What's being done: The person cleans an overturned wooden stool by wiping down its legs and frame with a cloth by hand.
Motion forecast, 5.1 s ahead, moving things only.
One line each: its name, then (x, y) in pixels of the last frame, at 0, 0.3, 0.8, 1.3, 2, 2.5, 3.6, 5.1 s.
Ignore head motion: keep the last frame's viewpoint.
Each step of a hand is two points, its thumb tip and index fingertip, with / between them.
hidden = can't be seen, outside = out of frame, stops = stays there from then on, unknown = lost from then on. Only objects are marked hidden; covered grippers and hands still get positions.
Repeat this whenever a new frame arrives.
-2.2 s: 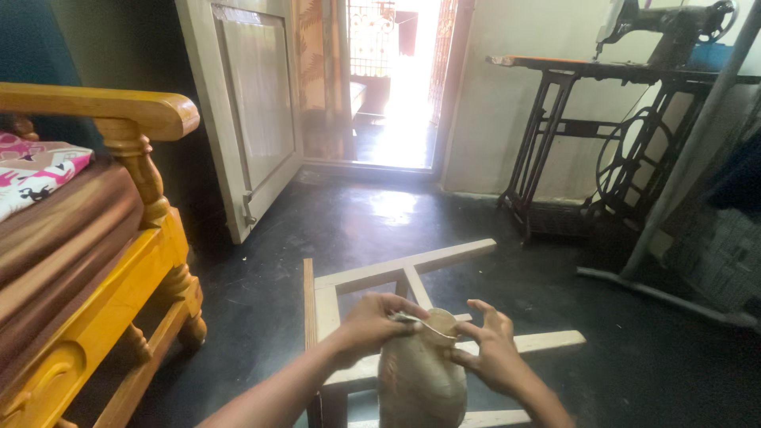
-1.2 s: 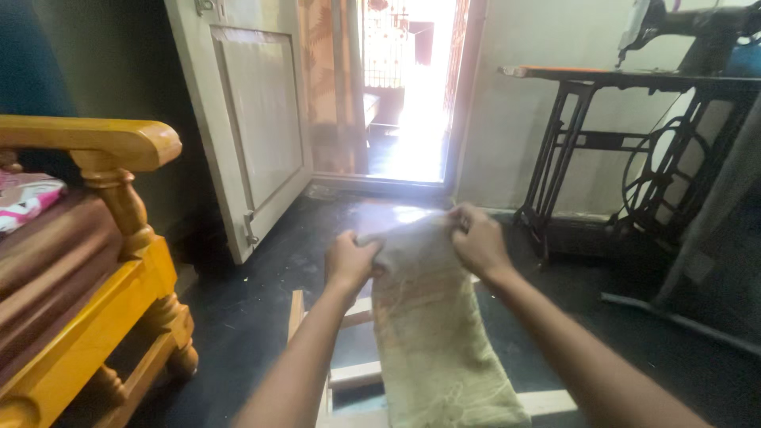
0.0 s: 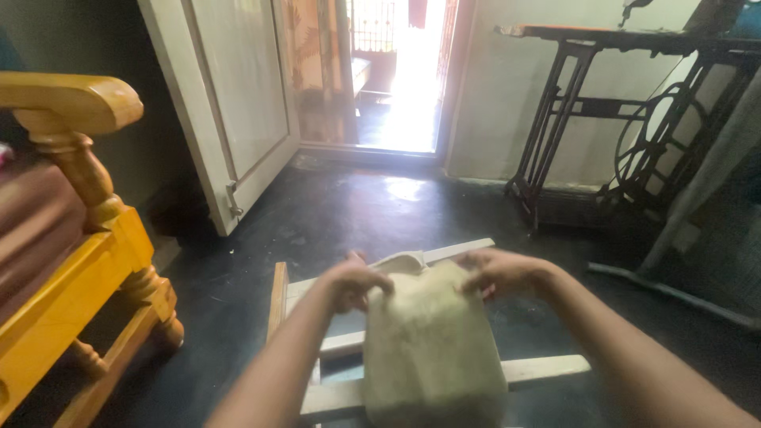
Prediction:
pale yellow-green cloth: (430, 345) (420, 307) (412, 317) (403, 299) (392, 306) (422, 325) (408, 313) (407, 332)
left hand: (389, 293)/(367, 269) (374, 210)/(345, 178) (414, 218)/(410, 224) (360, 186)/(380, 203) (348, 214)/(350, 236) (418, 300)/(418, 292) (373, 261)/(360, 248) (318, 326)/(322, 294)
right hand: (457, 289)/(451, 261) (437, 207)/(435, 170) (424, 199)/(426, 172) (452, 283)/(424, 272) (438, 273)/(417, 272) (436, 238)/(429, 252) (419, 353)/(413, 339) (402, 344)/(413, 291)

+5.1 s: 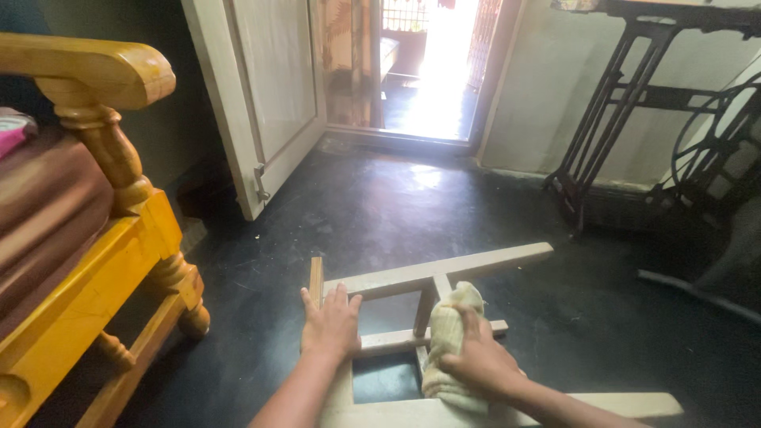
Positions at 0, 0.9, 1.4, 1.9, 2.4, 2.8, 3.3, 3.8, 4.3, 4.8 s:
pale yellow-green cloth: (452, 347) (453, 331) (445, 313) (453, 338) (449, 310) (480, 292) (465, 279) (378, 301) (489, 282) (437, 273)
left hand: (351, 331)/(356, 295) (348, 324)/(353, 292) (347, 320)/(351, 298) (345, 319)/(351, 299) (345, 316)/(350, 298) (335, 302)/(327, 274) (327, 296)/(321, 273) (334, 301)/(322, 275) stops
right hand: (446, 361)/(460, 301) (440, 339)/(440, 290) (432, 316)/(435, 275) (444, 351)/(444, 306) (432, 325)/(433, 283) (483, 262)/(482, 241) (434, 274)/(430, 261) (339, 301)/(338, 279) (489, 254)/(487, 237) (379, 270)/(375, 263)

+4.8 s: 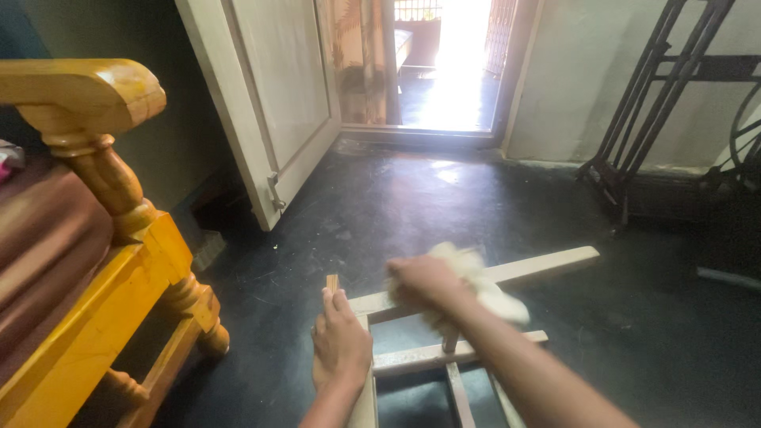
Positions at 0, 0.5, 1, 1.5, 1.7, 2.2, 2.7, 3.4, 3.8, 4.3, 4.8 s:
pale yellow-green cloth: (461, 283) (496, 288) (521, 289) (594, 280) (573, 283) (510, 330) (521, 392) outside outside outside outside
left hand: (349, 319)/(336, 292) (353, 329)/(337, 295) (354, 330)/(339, 294) (357, 330)/(343, 291) (356, 330)/(345, 295) (355, 323)/(359, 310) (353, 342)/(348, 316) (352, 367)/(345, 340) (369, 406)/(355, 348) outside/(360, 373) outside/(364, 367)
right hand: (397, 283)/(393, 275) (492, 257)/(490, 248) (495, 258)/(491, 258) (572, 251)/(568, 245) (552, 250)/(552, 240) (472, 295)/(462, 302) outside/(483, 406) outside/(420, 408) (647, 423)/(646, 387) outside/(423, 406) outside

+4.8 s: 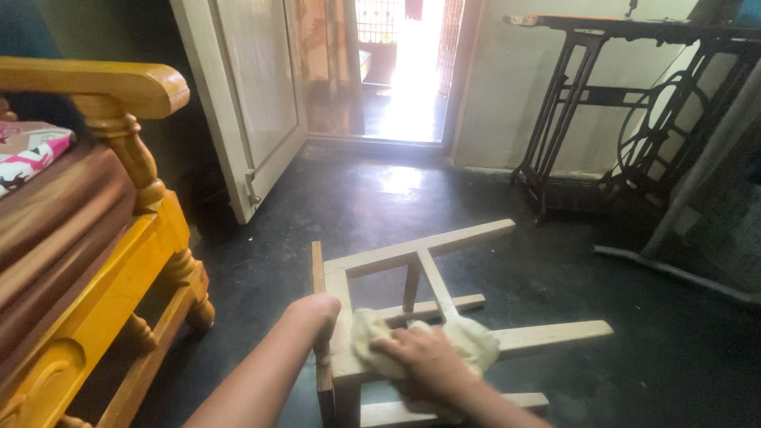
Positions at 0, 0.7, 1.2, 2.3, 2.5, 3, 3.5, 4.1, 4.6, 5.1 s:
pale yellow-green cloth: (422, 347) (395, 356) (497, 339) (586, 329) (568, 343) (509, 346) (477, 354) (380, 341) (360, 289) (368, 330)
left hand: (328, 366)/(342, 311) (328, 358)/(337, 281) (322, 363)/(334, 290) (310, 358)/(336, 293) (311, 358)/(338, 293) (313, 362)/(336, 290) (337, 355)/(319, 314) (330, 376)/(322, 318) (333, 363)/(322, 364) (329, 378)/(313, 357)
right hand: (396, 384)/(375, 344) (354, 368)/(354, 335) (473, 346)/(474, 319) (568, 316)/(578, 302) (537, 319)/(549, 307) (496, 337)/(500, 320) (458, 329)/(467, 314) (339, 326)/(333, 306) (336, 254)/(331, 239) (337, 316)/(341, 291)

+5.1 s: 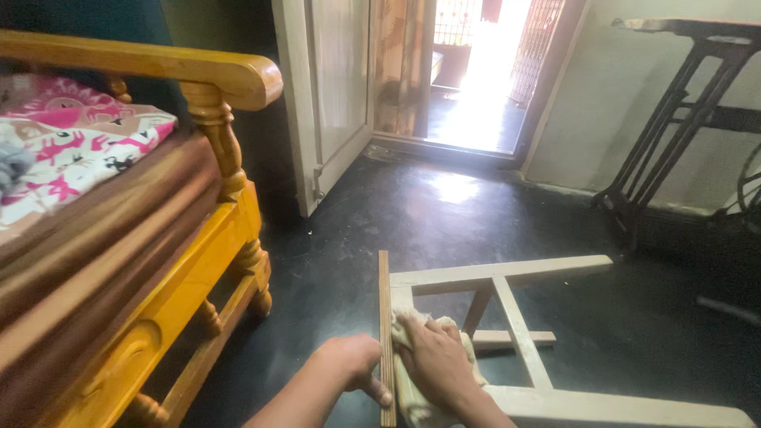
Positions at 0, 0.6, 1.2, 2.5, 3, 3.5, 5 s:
pale yellow-green cloth: (430, 364) (443, 365) (392, 326) (397, 390) (404, 320) (400, 308) (412, 298)
left hand: (384, 410)/(367, 380) (390, 402)/(377, 374) (373, 411)/(388, 396) (342, 376)/(348, 362) (326, 374)/(331, 370) (315, 370)/(322, 366) (304, 369)/(312, 367)
right hand: (399, 342)/(404, 315) (445, 334)/(448, 302) (377, 309)/(389, 284) (377, 403)/(389, 353) (381, 296)/(389, 279) (383, 284)/(390, 270) (391, 272)/(397, 260)

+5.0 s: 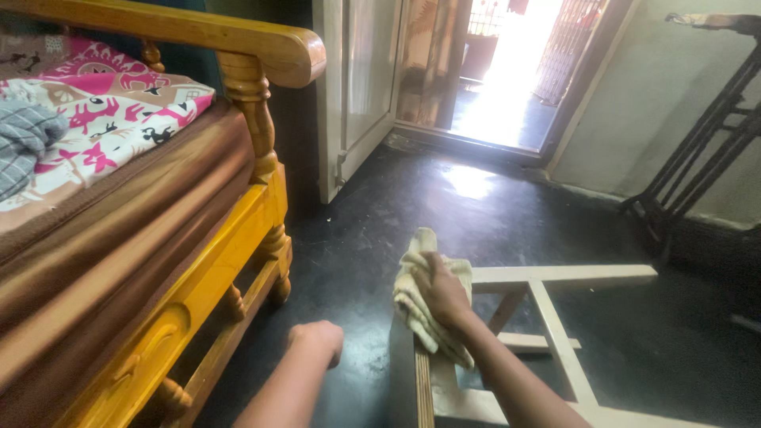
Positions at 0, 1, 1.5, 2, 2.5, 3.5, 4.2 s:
pale yellow-green cloth: (433, 297) (595, 425) (564, 416) (541, 420) (738, 421) outside (605, 376)
left hand: (318, 362)/(325, 360) (437, 344)/(433, 299) (427, 366)/(425, 312) (415, 371)/(418, 313) (417, 365)/(408, 326) (419, 368)/(407, 343) (420, 370)/(417, 336)
right hand: (413, 269)/(419, 256) (597, 417)/(586, 389) (524, 404)/(535, 373) outside/(508, 397) outside/(708, 412) outside/(662, 416) (633, 357)/(630, 341)

